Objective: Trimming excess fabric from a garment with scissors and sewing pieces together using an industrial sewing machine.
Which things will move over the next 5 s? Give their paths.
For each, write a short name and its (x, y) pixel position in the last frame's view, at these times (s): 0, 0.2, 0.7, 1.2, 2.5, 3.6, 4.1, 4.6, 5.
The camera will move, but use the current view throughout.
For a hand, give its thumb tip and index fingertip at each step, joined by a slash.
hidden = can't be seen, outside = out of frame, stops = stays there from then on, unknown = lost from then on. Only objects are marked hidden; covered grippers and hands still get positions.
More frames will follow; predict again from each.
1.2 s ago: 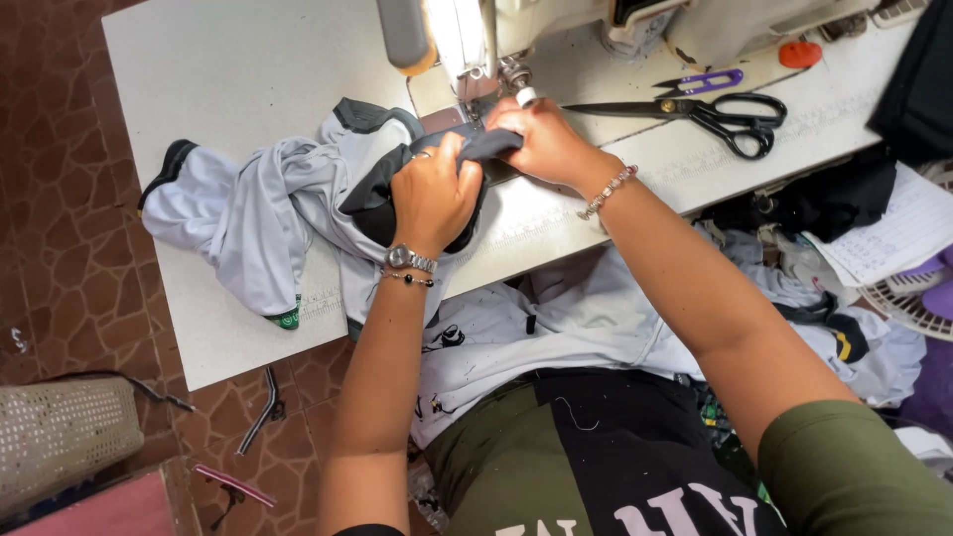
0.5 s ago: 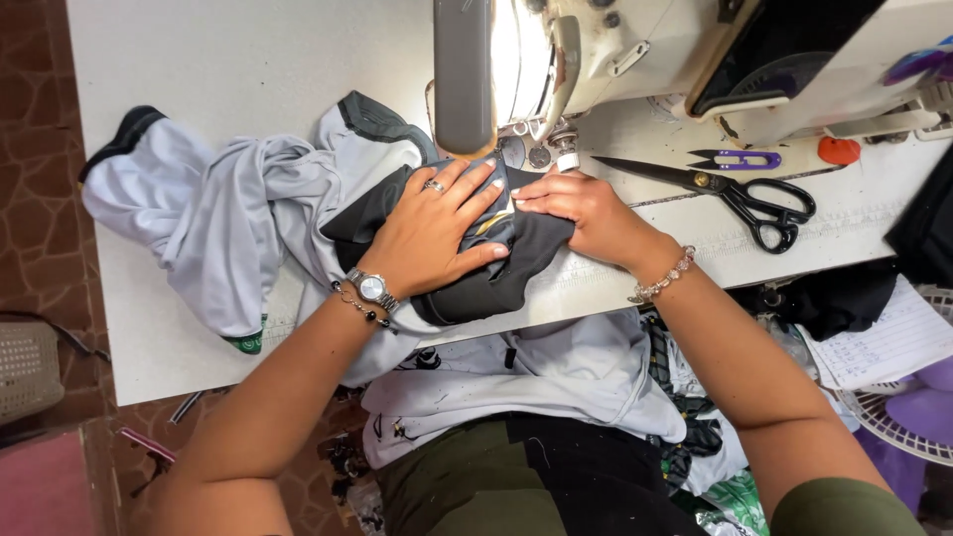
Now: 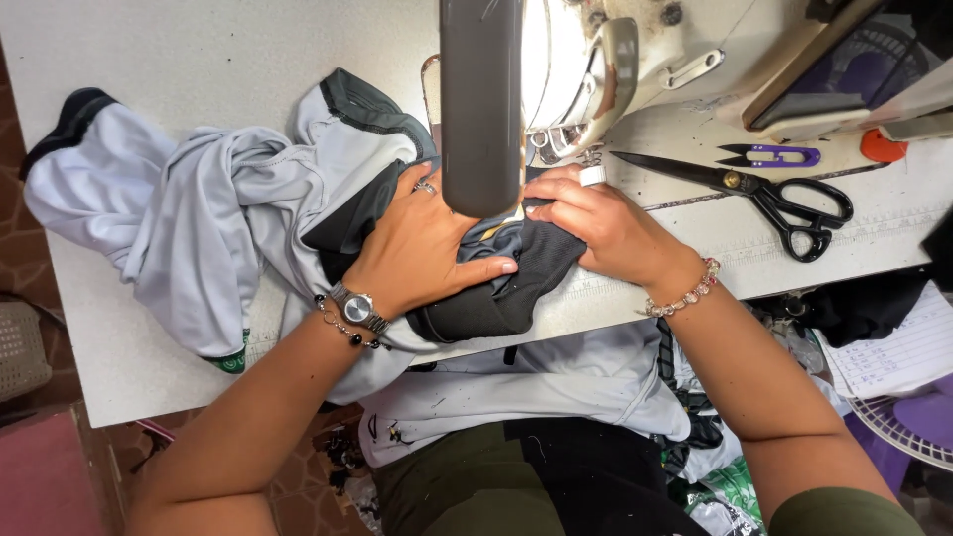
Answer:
light grey shirt with dark collar: (298, 220) (301, 214) (290, 217) (290, 216) (282, 221) (277, 240) (287, 224) (284, 207) (278, 199)
left hand: (514, 266)/(502, 195) (512, 264)/(501, 200) (504, 249)/(500, 187) (501, 238)/(498, 168) (451, 231)/(495, 182) (524, 308)/(510, 287) (515, 283)/(512, 222) (510, 258)/(508, 202) (508, 239)/(504, 185)
right hand: (531, 231)/(534, 218) (538, 234)/(543, 222) (590, 230)/(550, 212) (569, 226)/(543, 203) (551, 202)/(523, 179) (520, 228)/(532, 235) (539, 261)/(542, 250) (555, 225)/(529, 215) (576, 216)/(529, 195)

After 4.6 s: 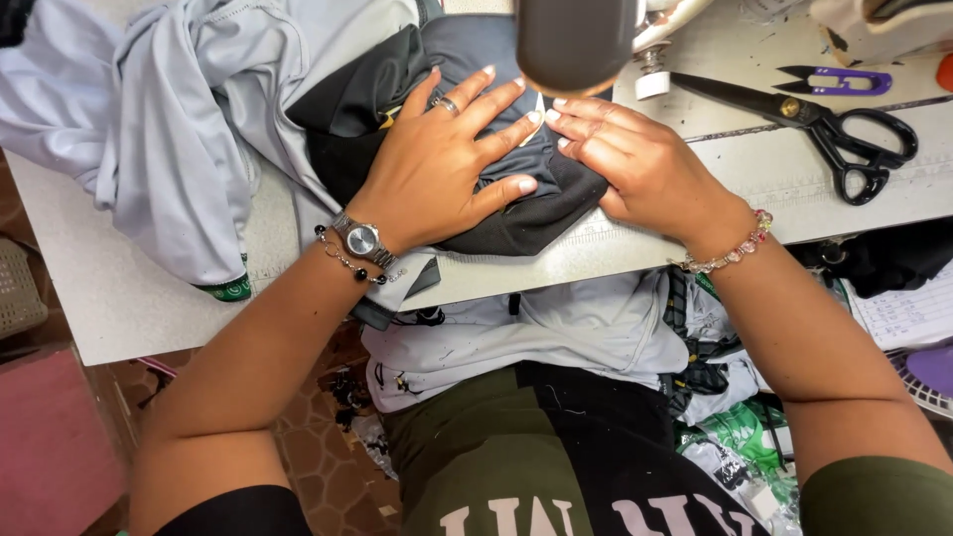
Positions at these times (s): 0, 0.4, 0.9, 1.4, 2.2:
light grey shirt with dark collar: (276, 119) (268, 111) (288, 134) (275, 152) (311, 159)
left hand: (535, 187)/(533, 123) (532, 166)/(530, 102) (525, 223)/(517, 176) (477, 139)/(473, 132) (542, 225)/(542, 157)
right hand: (587, 150)/(558, 138) (609, 142)/(558, 115) (605, 154)/(549, 150) (562, 113)/(598, 75) (593, 202)/(586, 208)

